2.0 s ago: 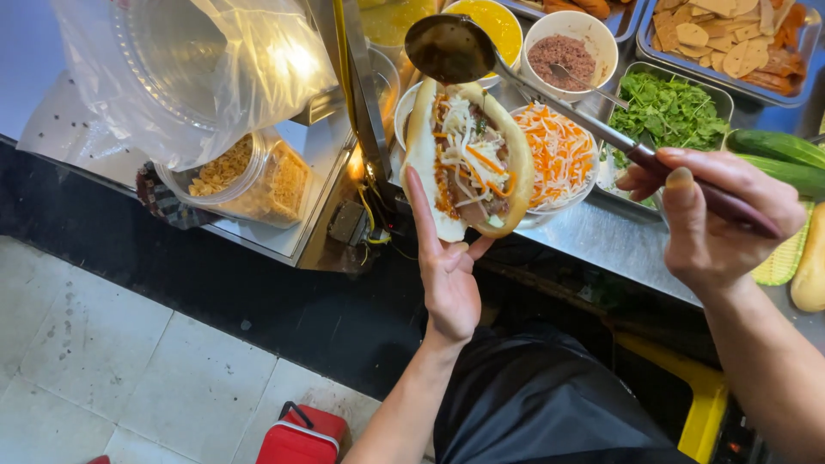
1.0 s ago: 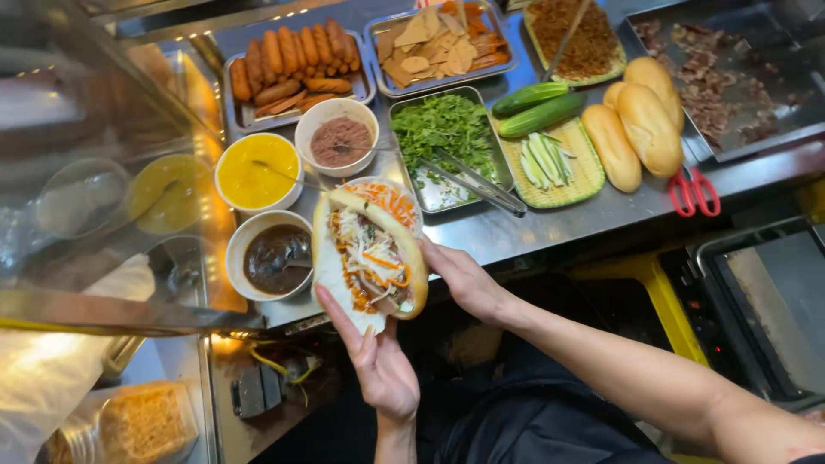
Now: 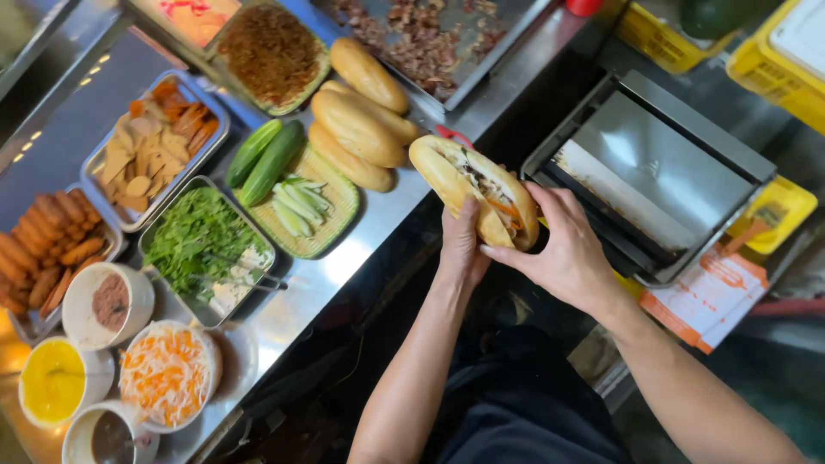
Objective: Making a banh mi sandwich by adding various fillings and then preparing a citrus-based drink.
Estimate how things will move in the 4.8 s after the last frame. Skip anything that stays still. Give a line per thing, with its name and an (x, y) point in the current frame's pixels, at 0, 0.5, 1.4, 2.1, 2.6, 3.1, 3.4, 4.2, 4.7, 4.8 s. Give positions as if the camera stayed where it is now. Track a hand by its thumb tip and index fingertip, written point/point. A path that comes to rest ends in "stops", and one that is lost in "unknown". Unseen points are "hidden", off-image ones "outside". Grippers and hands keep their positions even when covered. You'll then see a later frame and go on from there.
filled banh mi sandwich: (474, 192) (595, 185) (631, 236) hidden hidden hidden hidden hidden hidden hidden
steel sandwich press lid: (651, 174) (651, 174) (734, 150) (719, 153) (554, 266) stops
left hand: (466, 202)/(486, 170) (597, 181)/(603, 176) (641, 144)/(663, 134) (604, 184)/(621, 179) (611, 169)/(594, 181) (512, 137)/(505, 99) (478, 177)/(475, 160) outside outside outside
right hand: (490, 253)/(528, 182) (596, 239)/(629, 214) (624, 263)/(644, 259) (644, 218)/(644, 220) (568, 221)/(563, 223) (526, 86)/(479, 89) (448, 125)/(423, 120) (341, 237)/(332, 245) (331, 280)/(321, 284) (332, 280)/(322, 284)

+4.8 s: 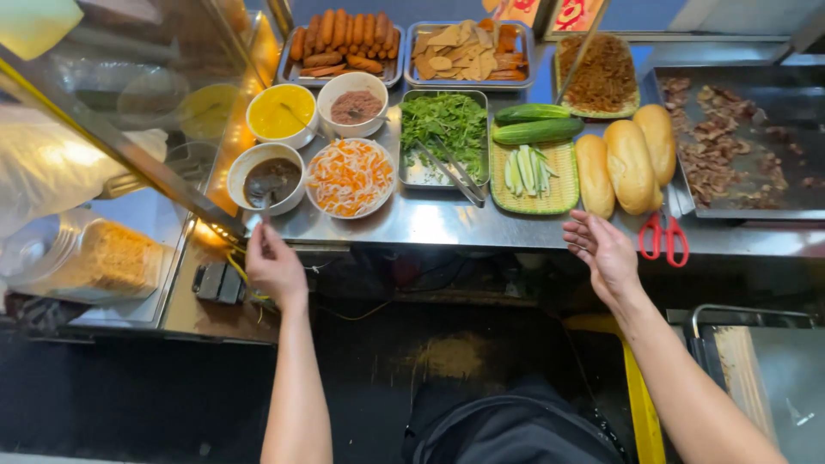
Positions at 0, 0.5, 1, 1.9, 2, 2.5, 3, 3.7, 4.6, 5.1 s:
sauce ladle with brown handle: (264, 213) (244, 214) (244, 214) (244, 214) (244, 214) (244, 214) hidden hidden hidden hidden
dark checkered cloth: (45, 313) (45, 313) (45, 313) (45, 313) (45, 313) (89, 279) (19, 293) (103, 270) outside outside
plastic cup of tea: hidden hidden hidden hidden hidden hidden hidden outside outside (73, 55)
left hand: (268, 227)/(261, 220) (271, 274)/(276, 264) (340, 332)/(353, 333) (290, 387)/(294, 385) (271, 409)/(275, 404) (104, 427)/(119, 410) (64, 305)/(85, 297) outside outside/(6, 82) outside/(7, 210)
right hand: (594, 217)/(575, 214) (590, 198)/(569, 197) (536, 98)/(516, 105) (178, 255)/(177, 270) (146, 304)/(142, 312) (122, 268)/(105, 240) (115, 298)/(124, 291) (181, 275)/(194, 268) (2, 171)/(24, 155) unknown

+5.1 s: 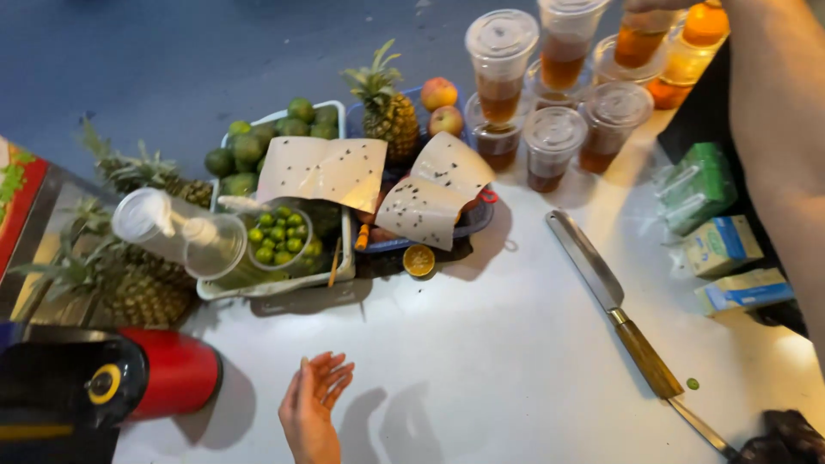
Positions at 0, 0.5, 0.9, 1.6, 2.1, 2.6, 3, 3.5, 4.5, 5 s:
plastic cup of tea: (578, 145) (547, 241) (522, 315) (494, 392) stops
clear plastic cup lid: (582, 143) (542, 245) (514, 317) (536, 299) (539, 396) stops
lidded plastic cup of tea: (610, 125) (610, 125) (610, 125) (610, 125) (610, 125) (673, 119) (688, 36) outside (647, 30) hidden
long knife with wooden handle: (612, 304) (612, 304) (612, 304) (612, 304) (612, 304) (612, 304) (612, 304) (612, 304) (651, 264) outside
small green kumquat: hidden hidden hidden hidden hidden hidden hidden hidden (344, 383) outside
left hand: (300, 363)/(327, 353) (474, 360)/(446, 328) (545, 335)/(509, 286) (403, 326)/(372, 270) (311, 205)/(302, 195) (319, 218)/(311, 209) (288, 226)/(277, 217) (288, 235)/(275, 226) (370, 366)/(376, 347) (346, 435)/(346, 408)

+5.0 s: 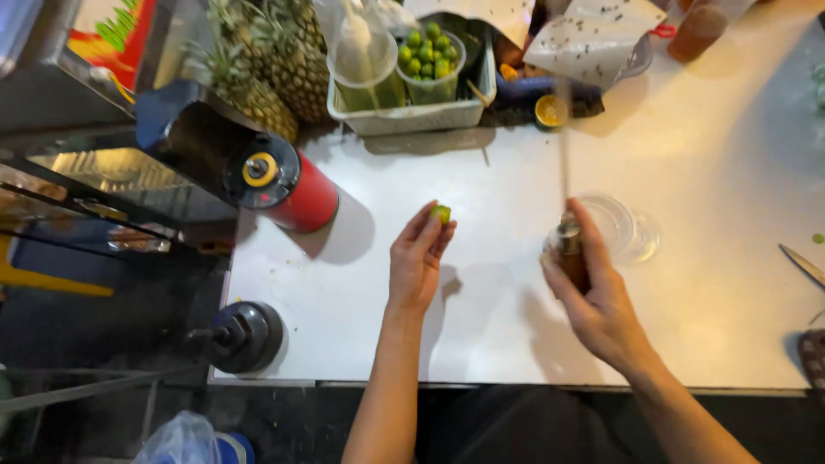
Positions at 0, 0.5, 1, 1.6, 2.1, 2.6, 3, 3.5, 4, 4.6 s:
long knife with wooden handle: (567, 206) (469, 251) (464, 252) (466, 241) (458, 217) (518, 208) (544, 181) (545, 188) (472, 215) (470, 246)
small green kumquat: (441, 214) (448, 217) (442, 215) (462, 214) (468, 218) (436, 215) (477, 267) stops
small green kumquat: hidden hidden hidden hidden hidden hidden hidden (403, 16) (434, 198) (431, 196)
left hand: (436, 224)/(437, 205) (427, 229)/(427, 212) (422, 225)/(420, 211) (433, 229)/(434, 212) (435, 231)/(434, 214) (443, 227)/(435, 212) (414, 31)/(408, 11) (411, 28)/(405, 16) (424, 207)/(425, 188) (421, 210)/(420, 191)
right hand: (549, 267)/(582, 202) (509, 311)/(504, 272) (507, 316)/(501, 277) (508, 313)/(502, 273) (498, 292)/(490, 255) (543, 273)/(522, 246) (571, 253)/(547, 228) (567, 257)/(551, 228) (503, 287)/(502, 249) (507, 310)/(502, 271)

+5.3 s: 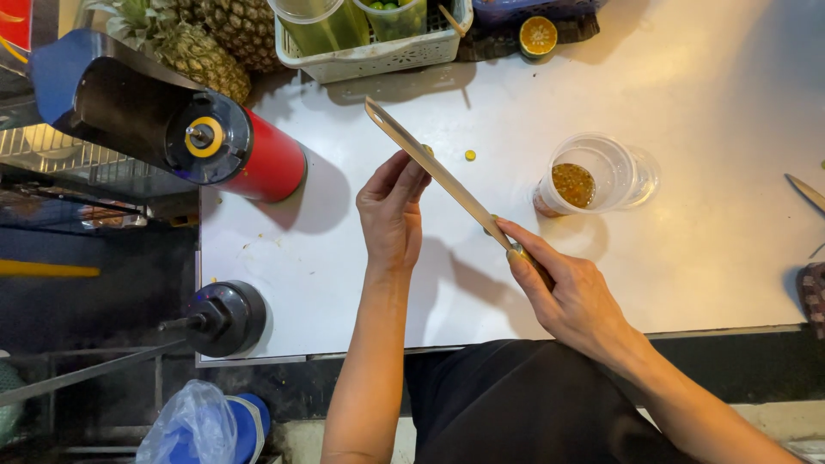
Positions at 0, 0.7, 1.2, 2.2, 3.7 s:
long knife with wooden handle: (460, 193) (429, 161) (437, 119) stops
small green kumquat: (425, 152) (410, 167) (497, 117) hidden hidden
left hand: (418, 168)/(417, 149) (408, 181)/(406, 159) (483, 119)/(489, 113) outside unknown
right hand: (515, 262)/(505, 218) (454, 220)/(459, 181) (500, 143)/(506, 99) outside (681, 270)/(665, 241)

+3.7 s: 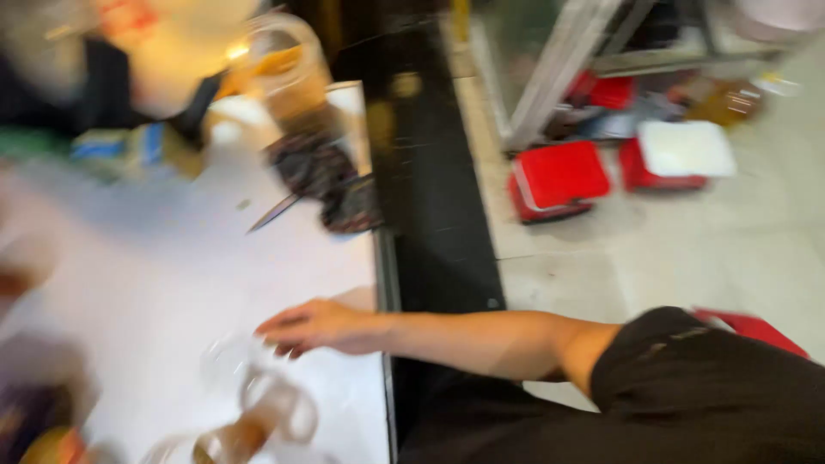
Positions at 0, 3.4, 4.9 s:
small red strainer: hidden (41, 366) outside

